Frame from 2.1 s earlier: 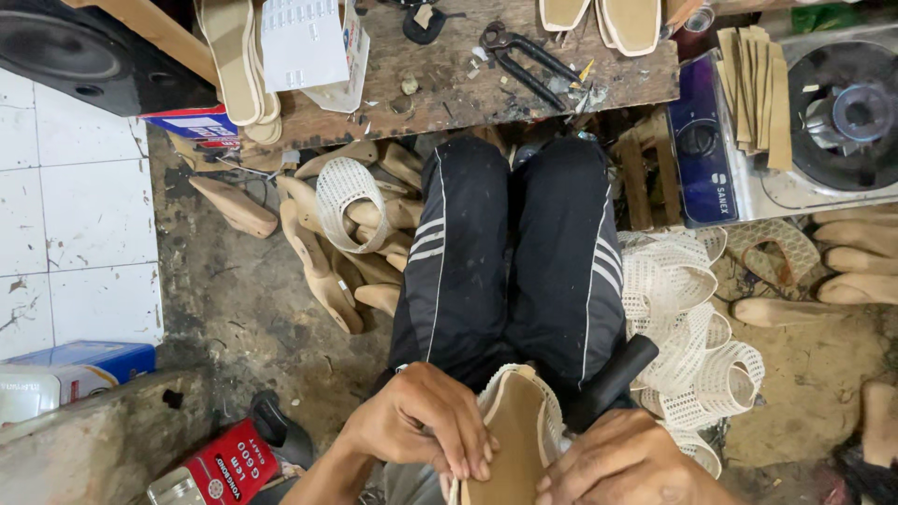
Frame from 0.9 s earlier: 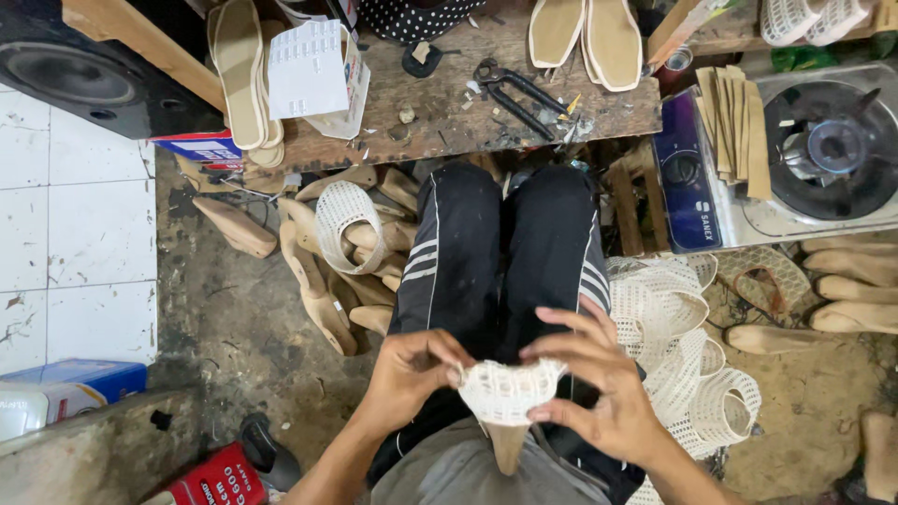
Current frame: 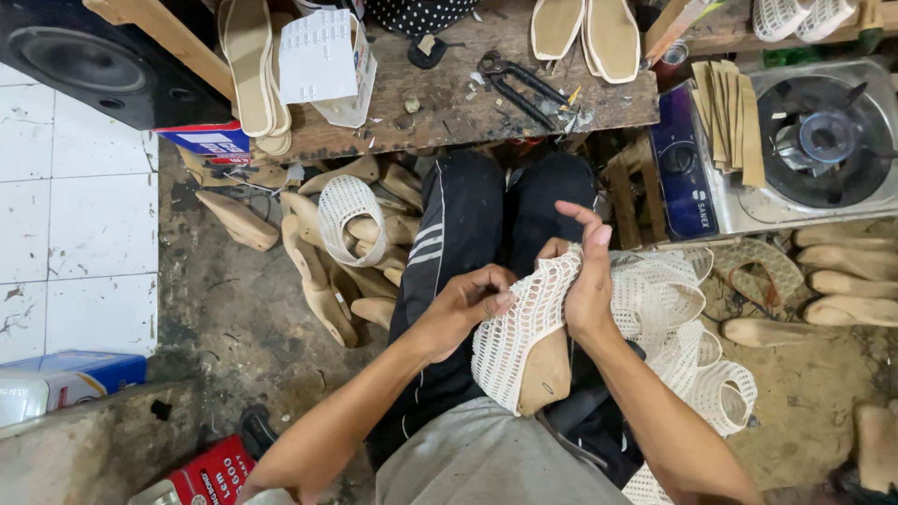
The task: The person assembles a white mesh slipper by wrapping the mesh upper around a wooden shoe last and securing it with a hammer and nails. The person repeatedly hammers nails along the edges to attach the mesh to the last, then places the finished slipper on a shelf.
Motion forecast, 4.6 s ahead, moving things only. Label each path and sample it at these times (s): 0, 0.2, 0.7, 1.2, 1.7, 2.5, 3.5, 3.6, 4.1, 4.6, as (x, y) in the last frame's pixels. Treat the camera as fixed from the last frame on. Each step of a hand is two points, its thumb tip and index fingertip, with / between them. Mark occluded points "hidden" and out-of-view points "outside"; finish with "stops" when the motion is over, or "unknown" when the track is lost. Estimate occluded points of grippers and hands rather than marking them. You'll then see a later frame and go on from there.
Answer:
white mesh slipper on wooden last: (528, 334) (536, 347) (529, 324) (507, 312) (513, 310) (510, 262) (510, 241) (510, 241) (514, 168) (516, 171)
black metal pincers: (519, 87) (519, 87) (519, 87) (519, 87) (519, 87) (519, 87) (522, 62) (539, 66) (692, 88) (629, 119)
left hand: (513, 303)/(510, 296) (516, 337)/(522, 311) (525, 333)/(504, 296) (486, 312)/(481, 283) (491, 304)/(486, 278) (497, 216)/(501, 201) (511, 214)/(504, 190) (511, 211)/(502, 186) (565, 166)/(564, 107) (559, 156)/(561, 113)
right hand: (607, 225)/(559, 205) (615, 257)/(560, 217) (602, 231)/(572, 206) (537, 296)/(533, 282) (545, 286)/(545, 266) (557, 285)/(556, 253) (519, 78)/(519, 58) (537, 55)/(543, 57) (659, 113)/(684, 104) (578, 149)/(612, 143)

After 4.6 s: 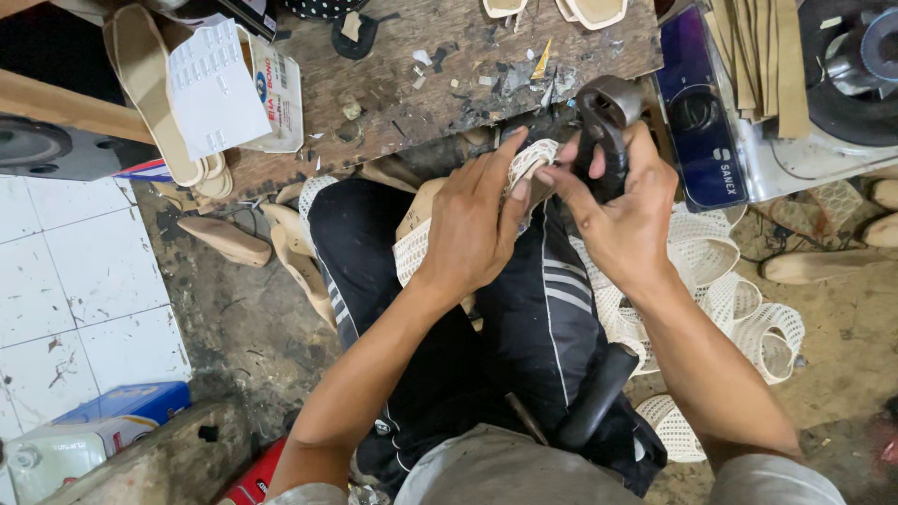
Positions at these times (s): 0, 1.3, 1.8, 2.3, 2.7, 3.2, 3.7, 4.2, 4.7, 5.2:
white mesh slipper on wooden last: (474, 213) (486, 218) (484, 224) (481, 223) (482, 233) (483, 233) (486, 232) (497, 236) (510, 241) (519, 248)
black metal pincers: (603, 147) (572, 254) (594, 245) (602, 240) (586, 231) (589, 227) (592, 220) (600, 218) (610, 225) (609, 233)
left hand: (525, 185)/(519, 129) (530, 218)/(531, 146) (534, 212)/(527, 150) (526, 213)/(530, 144) (515, 201)/(519, 143) (523, 199)/(523, 144) (527, 191)/(529, 150) (542, 187)/(545, 151) (551, 188)/(554, 160) (562, 191)/(575, 160)
right hand: (550, 167)/(591, 160) (564, 240)/(545, 241) (561, 238)/(565, 249) (593, 257)/(592, 240) (593, 240)/(592, 223) (596, 231)/(596, 216) (601, 231)/(603, 215) (622, 240)/(620, 220) (603, 243)/(624, 231) (596, 249)/(613, 240)

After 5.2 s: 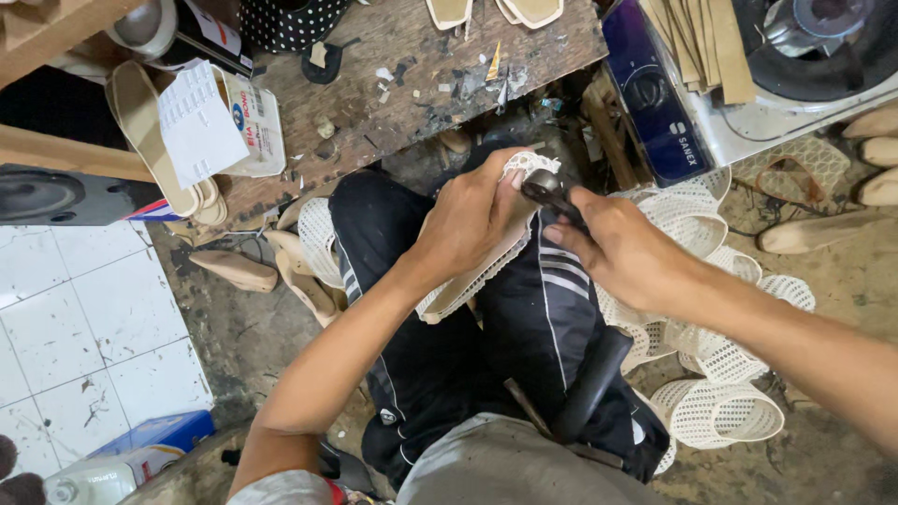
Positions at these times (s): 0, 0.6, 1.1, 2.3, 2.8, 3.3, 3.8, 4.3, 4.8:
white mesh slipper on wooden last: (484, 236) (494, 244) (488, 246) (484, 273) (475, 281) (472, 276) (468, 274) (396, 216) (387, 223)
black metal pincers: (572, 213) (573, 227) (509, 317) (478, 400) (478, 400) (478, 400) (478, 400) (471, 403) (519, 295)
black-handled hammer: (588, 390) (588, 390) (588, 390) (545, 249) (535, 273) (486, 299) (400, 82) (384, 120) (384, 120)
left hand: (516, 177)/(526, 147) (533, 181)/(545, 166) (495, 180)/(513, 151) (480, 221)/(477, 186) (414, 201)/(471, 175) (383, 182)/(466, 177) (449, 213)/(455, 192) (398, 220)/(361, 161) (332, 218)/(351, 165)
right hand: (560, 230)/(575, 219) (551, 237)/(559, 244) (504, 347)/(510, 339) (517, 253)/(527, 233) (516, 277)/(523, 239) (514, 306)/(505, 267) (420, 96)/(413, 59) (485, 419)/(459, 380) (499, 337)/(501, 312)

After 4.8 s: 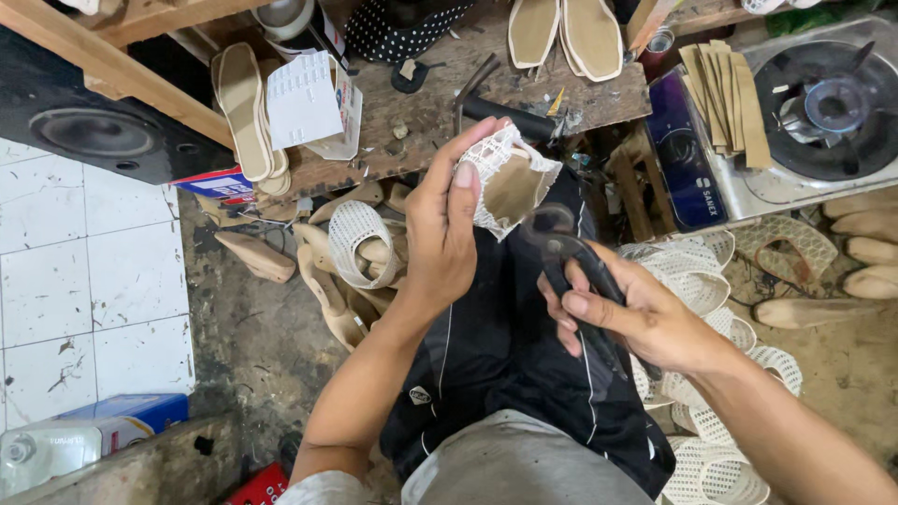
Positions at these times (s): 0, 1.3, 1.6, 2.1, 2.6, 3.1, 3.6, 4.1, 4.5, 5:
white mesh slipper on wooden last: (505, 180) (481, 184) (489, 185) (474, 194) (473, 199) (469, 205) (469, 209) (468, 212) (455, 214) (453, 219)
black metal pincers: (578, 281) (535, 219) (550, 209) (528, 221) (522, 228) (509, 245) (510, 246) (506, 276) (485, 272) (484, 264)
left hand: (465, 166)/(486, 129) (471, 165)/(486, 122) (483, 173)/(461, 92) (464, 186)/(448, 102) (461, 191)/(448, 120) (454, 200)/(446, 130) (451, 212)/(438, 139) (453, 225)/(447, 167) (439, 226)/(443, 192) (436, 223)/(442, 191)
right hand: (567, 304)/(565, 289) (529, 226)/(541, 197) (554, 250)/(547, 223) (544, 238)/(541, 214) (537, 247)/(535, 229) (516, 267)/(517, 246) (504, 270)/(518, 243) (481, 289)/(471, 295) (471, 291)/(495, 269) (470, 286)/(487, 275)

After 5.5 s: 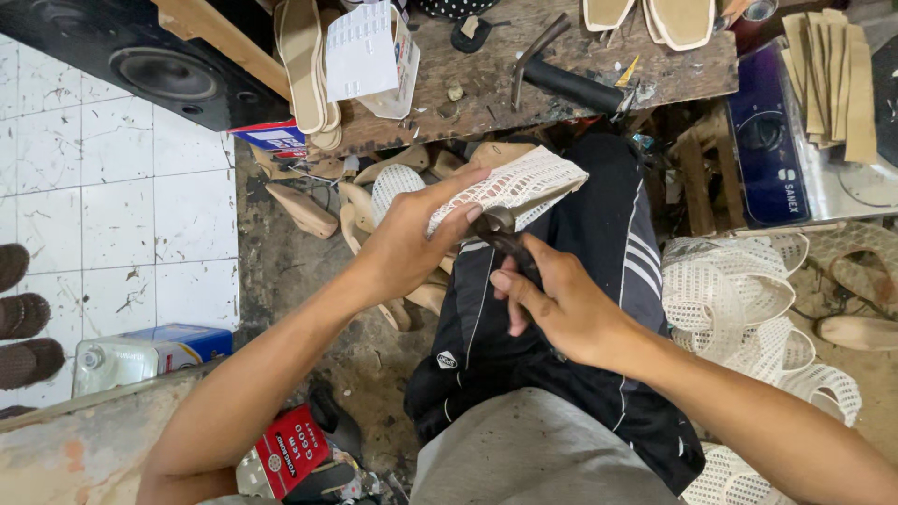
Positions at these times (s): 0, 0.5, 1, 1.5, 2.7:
white mesh slipper on wooden last: (505, 191) (497, 178) (553, 235) (560, 242) (562, 256)
black metal pincers: (522, 267) (508, 365) stops
black-handled hammer: (564, 84) (564, 84) (564, 76) (844, 321) (607, 192)
left hand: (476, 213)/(488, 169) (467, 190)/(487, 145) (560, 111)/(576, 161) (543, 118)/(592, 167) (540, 123)/(592, 165)
right hand: (501, 278)/(512, 279) (499, 371)/(498, 351) (558, 108)/(569, 65) (756, 319)/(761, 265) (603, 217)/(617, 214)

